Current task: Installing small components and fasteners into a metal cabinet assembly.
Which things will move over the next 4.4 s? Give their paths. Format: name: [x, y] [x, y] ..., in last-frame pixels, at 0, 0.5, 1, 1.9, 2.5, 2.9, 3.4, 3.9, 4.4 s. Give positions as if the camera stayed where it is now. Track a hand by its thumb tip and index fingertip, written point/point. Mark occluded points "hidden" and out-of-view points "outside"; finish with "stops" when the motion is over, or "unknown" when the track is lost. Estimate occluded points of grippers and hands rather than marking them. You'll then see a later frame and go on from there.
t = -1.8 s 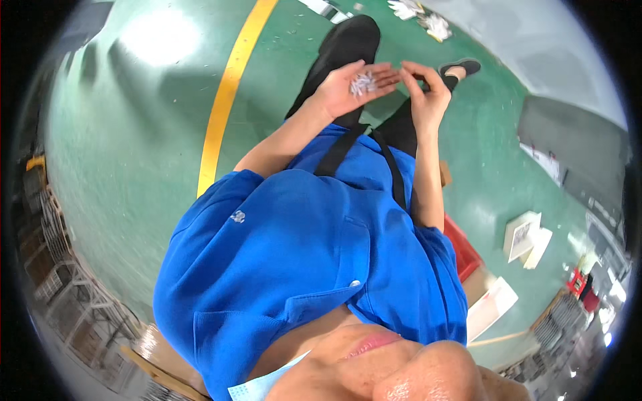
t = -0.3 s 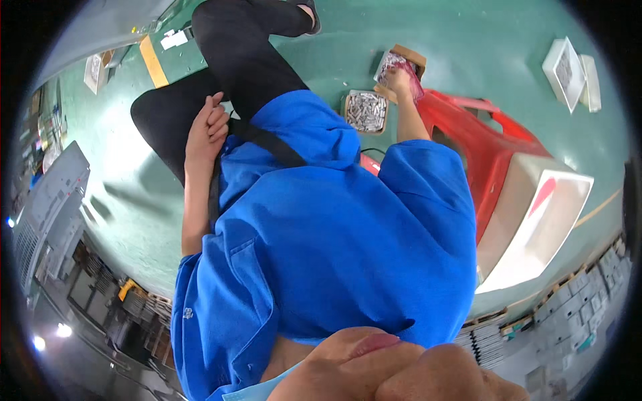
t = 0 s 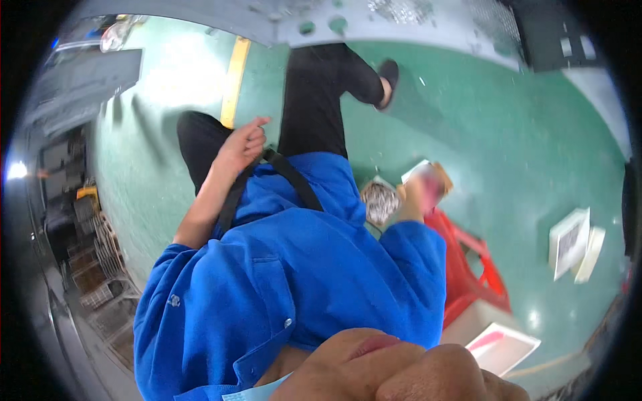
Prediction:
gray metal cabinet shell: [411, 20] [411, 20] [411, 20] [411, 20] [79, 120] [76, 154] stops
left hand: [262, 117]/[274, 120] [192, 123]/[203, 119] [146, 154]/[152, 151] [106, 131]/[113, 125] [106, 133]/[109, 132] [112, 146]/[112, 149] [111, 152]/[111, 156] stops
right hand: [409, 181]/[412, 179] [425, 171]/[426, 171] [195, 128]/[196, 120] [108, 160]/[107, 158] [92, 141]/[93, 140] [105, 145]/[106, 141] [104, 155]/[105, 152] [102, 157]/[103, 155] [94, 159]/[94, 156]

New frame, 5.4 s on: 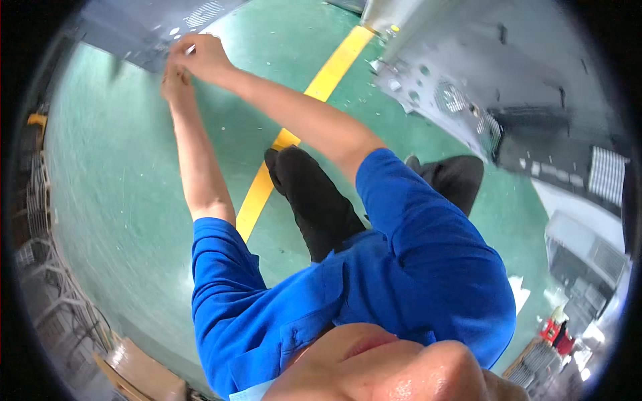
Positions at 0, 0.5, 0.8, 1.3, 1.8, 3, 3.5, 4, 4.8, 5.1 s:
gray metal cabinet shell: [150, 25] outside outside hidden hidden hidden hidden hidden hidden hidden
gray metal cabinet shell: [502, 90] [502, 90] [502, 90] [502, 90] [502, 90] outside [359, 231] [421, 294] outside hidden
left hand: [175, 59]/[181, 56] [368, 147]/[375, 141] [444, 187]/[443, 194] [380, 130]/[388, 128] [279, 60]/[281, 57] [291, 236]/[286, 245] [302, 221]/[297, 229] [312, 212]/[306, 230] [267, 209]/[264, 224] [252, 215]/[253, 231]
right hand: [172, 60]/[176, 54] [369, 150]/[366, 141] [447, 196]/[444, 186] [467, 211]/[466, 207] [406, 229]/[403, 222] [200, 169]/[183, 168] [233, 99]/[223, 81] [252, 67]/[264, 44] [158, 76]/[160, 62] [134, 94]/[141, 78]

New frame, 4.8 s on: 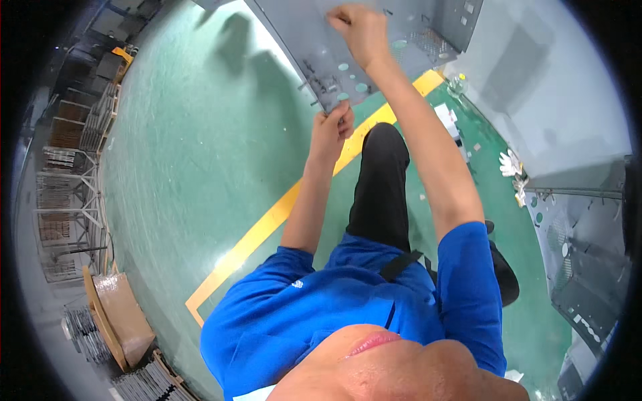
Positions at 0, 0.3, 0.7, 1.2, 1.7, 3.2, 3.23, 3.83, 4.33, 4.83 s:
gray metal cabinet shell: [361, 40] outside outside outside outside [536, 158] stops
gray metal cabinet shell: [587, 261] [587, 261] [587, 261] [587, 261] [587, 261] [574, 197] [574, 201] [571, 221] [563, 219] [549, 210]
left hand: [348, 104]/[343, 113] [339, 105]/[334, 116] [324, 95]/[326, 107] [304, 69]/[306, 77] [296, 61]/[307, 58] [476, 100]/[475, 110] [480, 100]/[478, 112] [467, 121]/[472, 123] [463, 133]/[464, 136] [452, 127]/[448, 132]
right hand: [334, 19]/[337, 15] [319, 20]/[325, 17] [296, 15]/[302, 12] [360, 49]/[367, 48] [398, 141]/[401, 134] [557, 242]/[560, 243] [558, 246]/[561, 246] [560, 263]/[566, 260] [503, 154]/[506, 148] [494, 150]/[497, 147]

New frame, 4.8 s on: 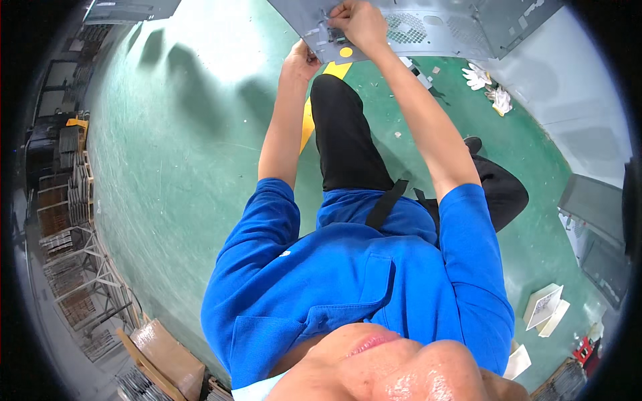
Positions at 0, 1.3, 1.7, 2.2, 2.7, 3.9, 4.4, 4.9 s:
gray metal cabinet shell: [411, 25] outside outside [130, 42] hidden hidden hidden hidden
gray metal cabinet shell: [597, 231] [597, 231] [597, 231] [597, 231] [597, 231] [597, 231] [600, 101] [590, 102]
left hand: [311, 32]/[310, 38] [171, 87]/[186, 87] [155, 109]/[160, 92] [98, 107]/[109, 114] [180, 128]/[197, 109] [397, 213]/[414, 226] [360, 37]/[379, 40] [336, 58]/[359, 53]
right hand: [335, 20]/[339, 17] [171, 75]/[174, 66] [136, 102]/[142, 85] [93, 116]/[95, 93] [207, 200]/[207, 185] [386, 302]/[406, 295] unknown

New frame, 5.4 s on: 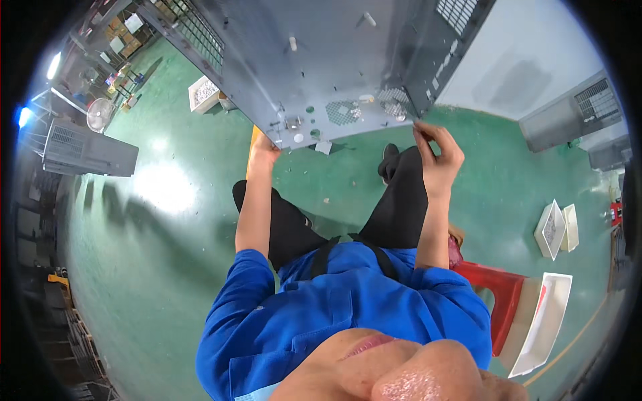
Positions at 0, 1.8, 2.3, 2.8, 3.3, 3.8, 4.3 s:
gray metal cabinet shell: [331, 65] [149, 100] stops
gray metal cabinet shell: [572, 115] [572, 115] [572, 115] [572, 115] [572, 115] [525, 93] [474, 73]
left hand: [274, 121]/[282, 118] [325, 195]/[320, 210] [329, 203]/[328, 219] [333, 206]/[327, 220] [368, 181]/[373, 187] [407, 110]/[416, 122] [380, 91]/[387, 96]

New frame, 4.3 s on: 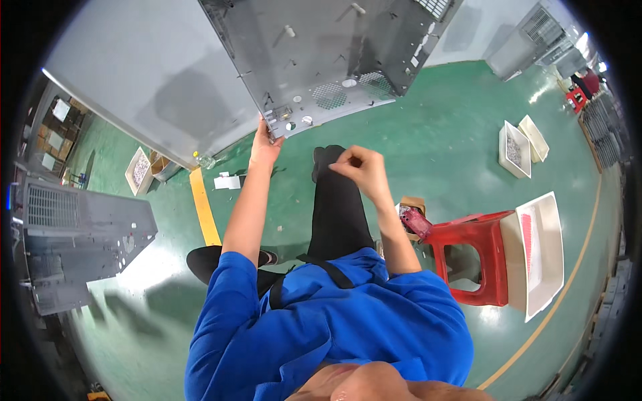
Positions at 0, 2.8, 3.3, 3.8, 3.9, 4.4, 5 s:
gray metal cabinet shell: [326, 55] [197, 94] stops
left hand: [261, 116]/[271, 116] outside unknown

